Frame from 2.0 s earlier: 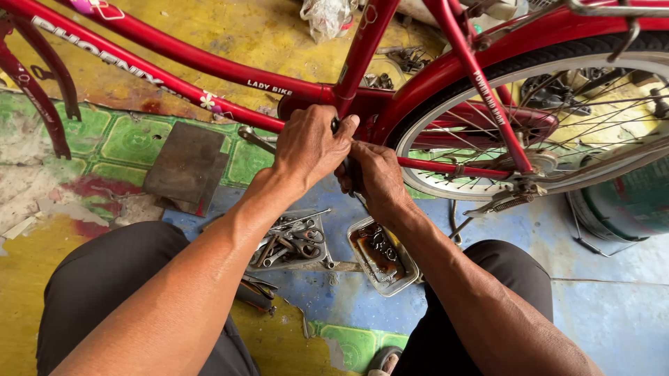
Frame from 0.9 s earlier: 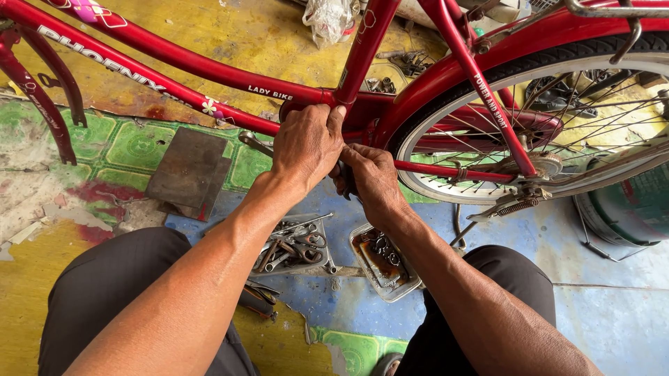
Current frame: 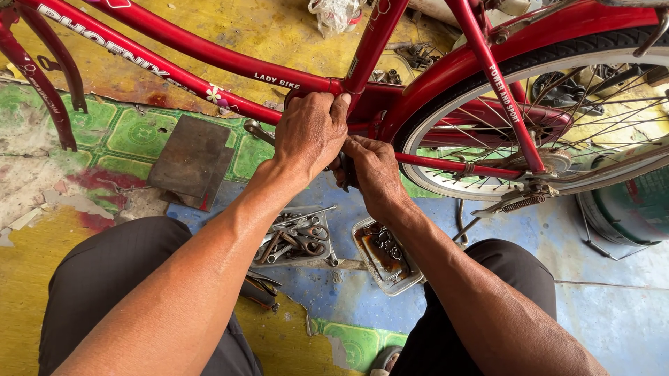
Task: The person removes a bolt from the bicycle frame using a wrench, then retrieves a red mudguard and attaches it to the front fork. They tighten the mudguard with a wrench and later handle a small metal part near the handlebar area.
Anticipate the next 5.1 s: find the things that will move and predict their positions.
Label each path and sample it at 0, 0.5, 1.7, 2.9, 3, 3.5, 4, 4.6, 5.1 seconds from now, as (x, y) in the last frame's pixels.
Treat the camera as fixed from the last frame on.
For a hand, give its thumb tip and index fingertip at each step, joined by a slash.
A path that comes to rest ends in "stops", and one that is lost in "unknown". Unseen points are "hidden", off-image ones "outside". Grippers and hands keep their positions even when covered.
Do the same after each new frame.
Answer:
metal open-end wrench: (345, 172) (347, 172) (322, 158) (296, 196) (295, 195) (297, 186) (300, 264) hidden hidden
left hand: (347, 97)/(333, 120) (353, 97)/(336, 122) (323, 82)/(303, 96) (314, 114)/(293, 125) (311, 137)/(292, 142) (284, 165)/(282, 160) (282, 186)/(276, 182) (293, 190)/(296, 184) (313, 182)/(315, 176)
right hand: (343, 137)/(334, 158) (344, 140)/(335, 158) (319, 154)/(314, 166) (307, 203)/(304, 198) (306, 203)/(305, 199) (309, 191)/(302, 187) (318, 259)/(306, 261) (312, 231)/(308, 223) (341, 194)/(344, 185)

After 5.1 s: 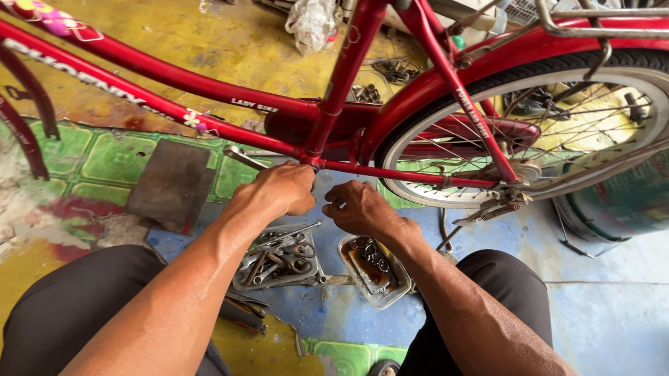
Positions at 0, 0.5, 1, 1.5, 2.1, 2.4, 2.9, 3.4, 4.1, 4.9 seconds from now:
left hand: (298, 198)/(300, 192) (307, 206)/(307, 201) (319, 205)/(324, 199) (339, 202)/(341, 195) (341, 210)/(344, 200) (320, 215)/(321, 209) (312, 213)/(314, 214) (318, 193)/(309, 191) (352, 137)/(320, 170) (618, 192)/(469, 215)
right hand: (326, 209)/(329, 199) (326, 220)/(330, 209) (356, 228)/(358, 220) (369, 223)/(372, 216) (340, 222)/(351, 218) (329, 220)/(345, 218) (333, 215)/(336, 209) (333, 185)/(340, 201) (414, 153)/(395, 183) (656, 268)/(547, 300)

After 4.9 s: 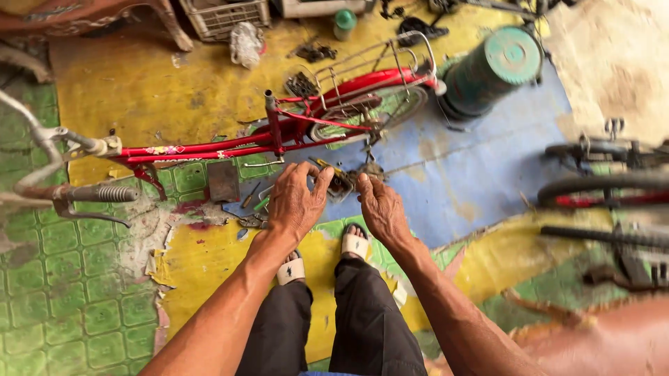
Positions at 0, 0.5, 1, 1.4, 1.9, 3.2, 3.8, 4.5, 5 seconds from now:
left hand: (332, 170)/(315, 178) (363, 163)/(344, 158) (408, 90)/(384, 93) (445, 37)/(413, 48) outside unknown
right hand: (363, 175)/(360, 187) (400, 181)/(394, 187) (437, 110)/(423, 120) (480, 54)/(448, 62) outside unknown

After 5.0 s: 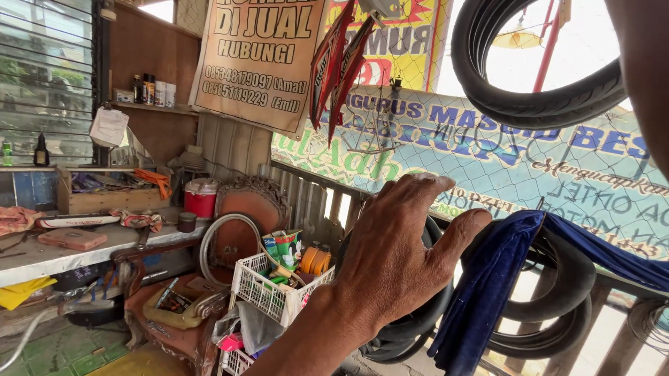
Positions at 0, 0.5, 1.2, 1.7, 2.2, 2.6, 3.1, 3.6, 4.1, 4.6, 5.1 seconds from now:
red mudguard with wire stays: (528, 24) (579, 51) (591, 172) (475, 198) (352, 243) (303, 319) outside outside outside outside outside
left hand: (483, 219)/(445, 189) (539, 244)/(501, 207) (531, 258)/(497, 225) (484, 277)/(465, 248) (362, 304)/(357, 317) outside outside outside outside outside outside

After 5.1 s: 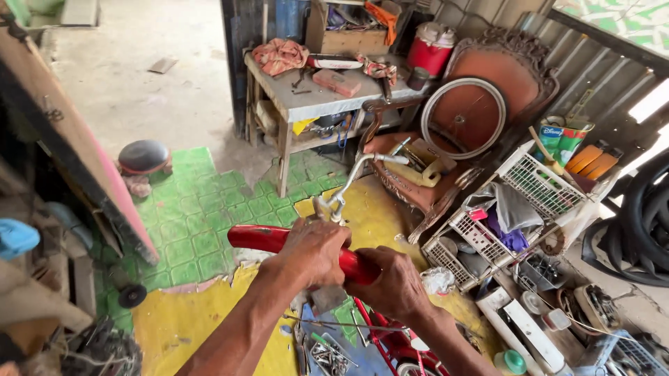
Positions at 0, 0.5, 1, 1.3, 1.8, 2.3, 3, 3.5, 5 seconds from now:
red mudguard with wire stays: (340, 261) (286, 218) (265, 184) (263, 167) (290, 163) (305, 159) (306, 168) (292, 177) (290, 190)
left hand: (335, 273)/(341, 244) (276, 231)/(291, 208) (256, 201)/(274, 164) (253, 172)/(275, 153) (279, 165)/(294, 158) (297, 164)/(317, 158) (309, 166)/(318, 166) (297, 180)/(312, 181) (294, 192)/(305, 194)
right hand: (350, 284)/(358, 252) (287, 243)/(303, 215) (262, 206)/(278, 192) (259, 185)/(275, 174) (278, 172)/(297, 165) (293, 160)/(311, 159) (298, 170)/(314, 166) (285, 177)/(300, 174) (287, 188)/(301, 181)

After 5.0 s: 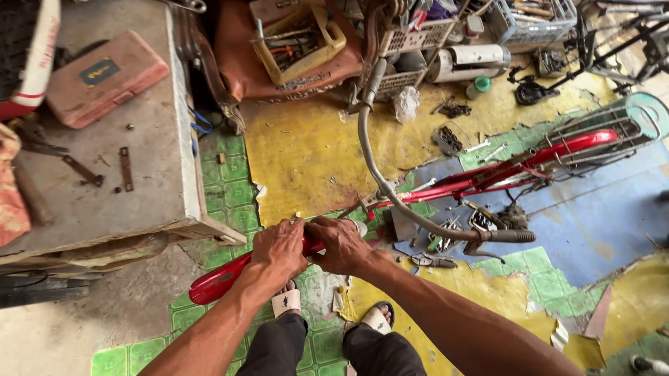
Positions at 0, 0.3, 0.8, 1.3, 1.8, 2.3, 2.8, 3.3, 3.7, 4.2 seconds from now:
red mudguard with wire stays: (300, 247) (300, 243) (302, 239) (305, 230) (317, 220) (311, 214) stops
red Phoenix lady bicycle: (470, 184) (470, 184) (470, 184) (470, 184) (470, 184) (470, 184) (470, 184) (470, 184) (470, 184) (459, 197)
left hand: (296, 240)/(296, 222) (293, 241)/(296, 224) (294, 235)/(298, 219) (294, 228)/(307, 211) (304, 215)/(308, 207) (326, 219)/(321, 213) (323, 224)/(321, 208) stops
right hand: (309, 254)/(304, 229) (310, 254)/(308, 231) (311, 247)/(308, 225) (316, 238)/(313, 219) (325, 227)/(324, 219) (334, 218)/(331, 205) (355, 201)/(352, 187) (381, 208)/(392, 203) (371, 201)/(379, 177) (368, 183)/(371, 184)

